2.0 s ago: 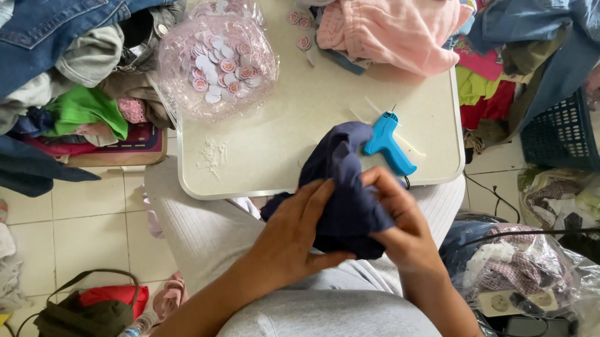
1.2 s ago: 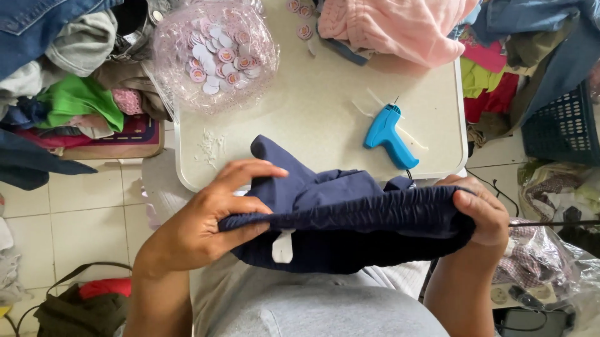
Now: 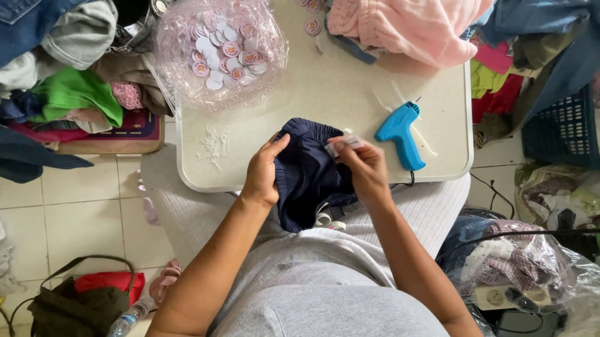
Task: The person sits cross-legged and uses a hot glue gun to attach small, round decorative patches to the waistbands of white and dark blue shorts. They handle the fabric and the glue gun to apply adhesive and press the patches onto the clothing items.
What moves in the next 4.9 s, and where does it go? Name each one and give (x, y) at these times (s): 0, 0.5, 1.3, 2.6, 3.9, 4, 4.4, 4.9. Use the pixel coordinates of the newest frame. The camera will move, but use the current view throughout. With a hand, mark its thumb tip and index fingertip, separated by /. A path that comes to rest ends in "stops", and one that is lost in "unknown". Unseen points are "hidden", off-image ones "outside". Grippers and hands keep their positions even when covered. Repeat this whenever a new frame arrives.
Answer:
navy blue shorts: (311, 174) (326, 164) (321, 173) (340, 154) (326, 154) (327, 156) (326, 158) (321, 158)
left hand: (289, 134)/(293, 128) (292, 115)/(293, 108) (325, 113)/(323, 106) (339, 174)/(332, 139) (266, 74)/(270, 71) (250, 61)/(254, 54) (256, 66)/(251, 58) (231, 67)/(231, 62)
right hand: (335, 143)/(331, 139) (345, 103)/(352, 107) (331, 116)/(338, 116) (320, 116)/(326, 107) (318, 137)/(318, 147) stops

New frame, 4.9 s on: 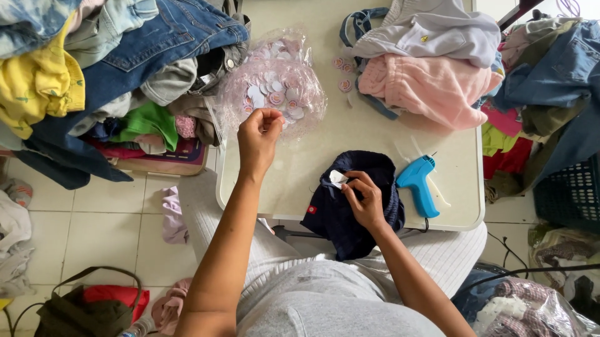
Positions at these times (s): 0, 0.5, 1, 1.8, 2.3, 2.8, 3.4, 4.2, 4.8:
navy blue shorts: (349, 206) (350, 207) (351, 204) (353, 203) (356, 201) (373, 204) stops
small round pink tag: hidden hidden hidden hidden (314, 163) (344, 190) (355, 198) (339, 193) (351, 195)
left hand: (281, 121)/(281, 117) (286, 118)/(286, 111) (285, 120)/(284, 114) (279, 110)/(280, 110) (307, 157)/(313, 151) (331, 190)/(334, 181) (350, 206)/(345, 193) (335, 197)/(336, 194) (347, 199)/(350, 194)
right hand: (342, 185)/(343, 194) (344, 186)/(345, 195) (344, 185)/(345, 194) (344, 183)/(345, 192) (352, 184)/(354, 180) (356, 196)/(353, 197) (367, 193)/(359, 199) (385, 182)/(394, 175) (409, 193)/(429, 180)

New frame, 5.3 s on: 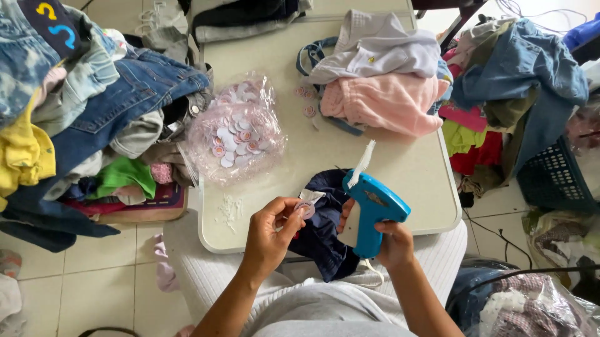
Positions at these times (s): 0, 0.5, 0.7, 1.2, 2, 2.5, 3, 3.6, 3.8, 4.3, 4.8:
blue tagging gun: (375, 207) (366, 228) (369, 235) (359, 245) (354, 246) (351, 249) (348, 249) (355, 252) (354, 250) (358, 247) (354, 265)
small round pink tag: (305, 210) (304, 205) (310, 196) (318, 196) (315, 196) (311, 198) (312, 198) (317, 202) (329, 212) (332, 209) (331, 237)
left hand: (302, 213)/(306, 208) (301, 211)/(306, 203) (307, 202)/(312, 194) (318, 203)/(317, 193) (313, 205)/(309, 192) (307, 202)/(308, 197) (306, 203)/(307, 198) (314, 209)/(311, 198) (323, 221)/(324, 212) (321, 222)/(326, 214) (302, 225)/(307, 211)
right hand: (376, 226)/(352, 195) (344, 254)/(334, 216) (346, 259)/(341, 226) (331, 260)/(329, 234) (325, 259)/(322, 237) (321, 261)/(318, 240) (314, 251)/(312, 237) (323, 261)/(319, 239) (330, 254)/(322, 232) (335, 251)/(326, 224) (330, 269)/(332, 259)

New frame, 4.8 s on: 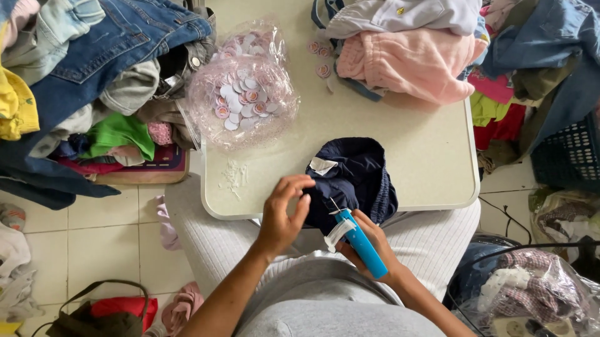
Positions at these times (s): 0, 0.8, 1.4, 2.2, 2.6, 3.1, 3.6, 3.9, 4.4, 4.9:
navy blue shorts: (350, 183) (350, 187) (350, 187) (350, 186) (351, 187) (347, 172) (350, 186) (376, 161) (352, 158) (352, 159)
blue tagging gun: (361, 242) (356, 227) (349, 219) (345, 217) (345, 214) (360, 207) (388, 201) (412, 190) (384, 190) (386, 196)
small round pink tag: (337, 212) (337, 196) (334, 188) (331, 183) (332, 180) hidden hidden hidden hidden hidden
left hand: (308, 198)/(314, 184) (319, 166)/(320, 166) (322, 169)/(327, 173) (321, 167)/(326, 167) (323, 168)/(328, 167) (332, 169)/(337, 163) (364, 168)/(370, 166) (390, 163)/(399, 158) (362, 157)/(368, 153) (366, 168)/(370, 161)
right hand: (335, 244)/(338, 235) (332, 225)/(338, 224) (325, 218)/(330, 215) (321, 213)/(327, 211) (322, 210)/(328, 209) (323, 215)/(321, 209) (351, 208)/(358, 171) (372, 190)/(376, 164) (355, 199)/(351, 190) (360, 206)/(365, 200)

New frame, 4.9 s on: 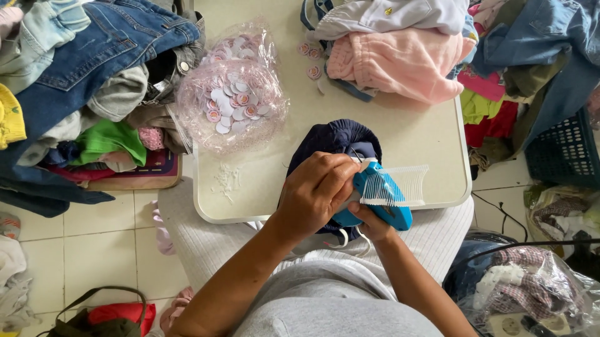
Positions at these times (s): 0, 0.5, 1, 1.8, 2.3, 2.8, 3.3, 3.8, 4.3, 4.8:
navy blue shorts: (336, 164) (335, 161) (334, 161) (327, 177) (327, 176) (330, 178) (327, 188) stops
blue tagging gun: (380, 197) (381, 198) (383, 203) (377, 206) (406, 161) (397, 161) (401, 170) stops
small round pink tag: hidden hidden (355, 172) (305, 148) (303, 148) (305, 156) (319, 174) stops
left hand: (357, 170)/(361, 163) (352, 173)/(358, 168) (351, 176)/(355, 160) (294, 135)/(296, 136) (296, 147)/(296, 144) (297, 153)/(298, 150) (313, 172)/(314, 166) (310, 170)/(311, 164) (310, 178)/(305, 162) (313, 182)/(307, 163)
right hand: (354, 207)/(360, 202) (357, 198)/(342, 208) (356, 201)/(345, 213) (340, 209)/(341, 202) (395, 177)/(417, 171) (390, 181)/(418, 158) (327, 166)/(331, 156) (335, 164)/(334, 167) stops

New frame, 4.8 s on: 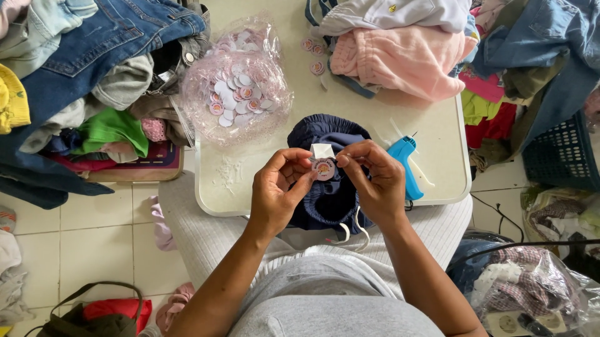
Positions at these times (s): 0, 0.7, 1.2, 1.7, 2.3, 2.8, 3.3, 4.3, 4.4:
small round pink tag: (323, 169) (335, 166) (341, 167) (338, 168) (332, 168) (330, 165) (325, 166) (334, 166) (334, 166)
left hand: (316, 176)/(311, 157) (326, 161)/(327, 162) (319, 160)/(324, 164) (327, 166)/(334, 154) (322, 158)/(323, 158) (319, 158)/(323, 158) (313, 158)/(316, 155) (316, 158)/(308, 133) (322, 161)/(316, 137)
right hand: (341, 157)/(340, 160) (343, 160)/(340, 159) (343, 168)/(349, 155) (338, 169)/(344, 155) (331, 169)/(336, 157) (331, 167)/(335, 156) (311, 182)/(332, 134) (341, 163)/(339, 166) (340, 164)/(339, 166)

